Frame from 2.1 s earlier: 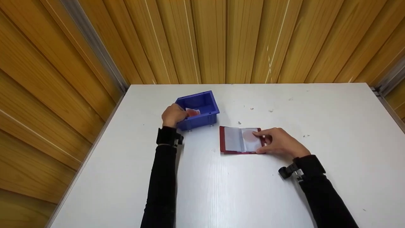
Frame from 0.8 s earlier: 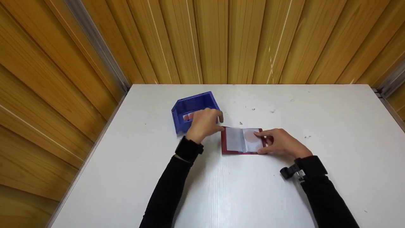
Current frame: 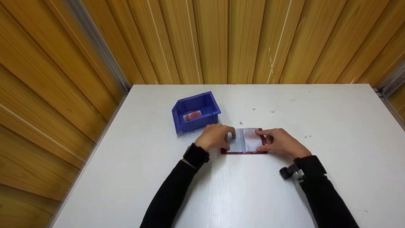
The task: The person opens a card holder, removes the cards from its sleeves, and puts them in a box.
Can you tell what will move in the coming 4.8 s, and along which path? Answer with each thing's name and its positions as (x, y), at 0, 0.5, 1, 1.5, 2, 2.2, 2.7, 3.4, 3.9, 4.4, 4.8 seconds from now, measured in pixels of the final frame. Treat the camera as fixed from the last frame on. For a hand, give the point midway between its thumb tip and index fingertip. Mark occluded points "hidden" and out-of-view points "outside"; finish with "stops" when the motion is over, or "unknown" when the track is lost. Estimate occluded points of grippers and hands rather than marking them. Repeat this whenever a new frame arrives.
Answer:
left hand: (235, 145) (235, 144) (236, 141) (232, 147) (233, 147) (236, 143) (251, 142) (251, 135) (251, 144) (252, 144) (246, 144)
right hand: (259, 142) (261, 146) (246, 146) (255, 145) (262, 144) stops

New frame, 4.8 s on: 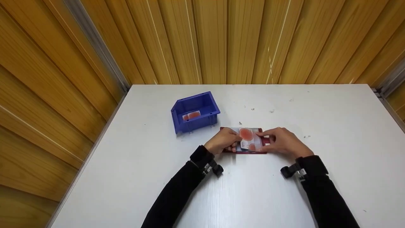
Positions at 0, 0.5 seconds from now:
white card with red circles: (247, 139) (236, 127)
left hand: (245, 144) (234, 132)

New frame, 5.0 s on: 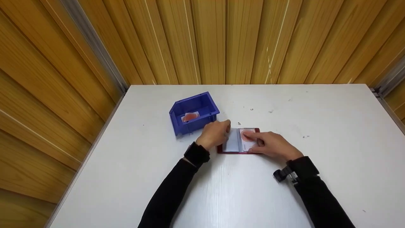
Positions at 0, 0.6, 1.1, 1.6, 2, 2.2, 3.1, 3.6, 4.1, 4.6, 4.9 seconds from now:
white card with red circles: (248, 139) (248, 139) (248, 139) (250, 139) (248, 139) (244, 139) (204, 105) (196, 105) (192, 111) (192, 115) (192, 116)
left hand: (230, 136) (241, 139) (244, 136) (245, 142) (243, 143) (238, 143) (202, 110) (193, 110) (191, 116) (186, 120) (189, 120)
right hand: (250, 145) (259, 145) stops

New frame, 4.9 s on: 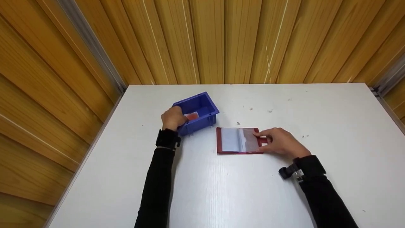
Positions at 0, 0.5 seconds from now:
left hand: (188, 120) (212, 120)

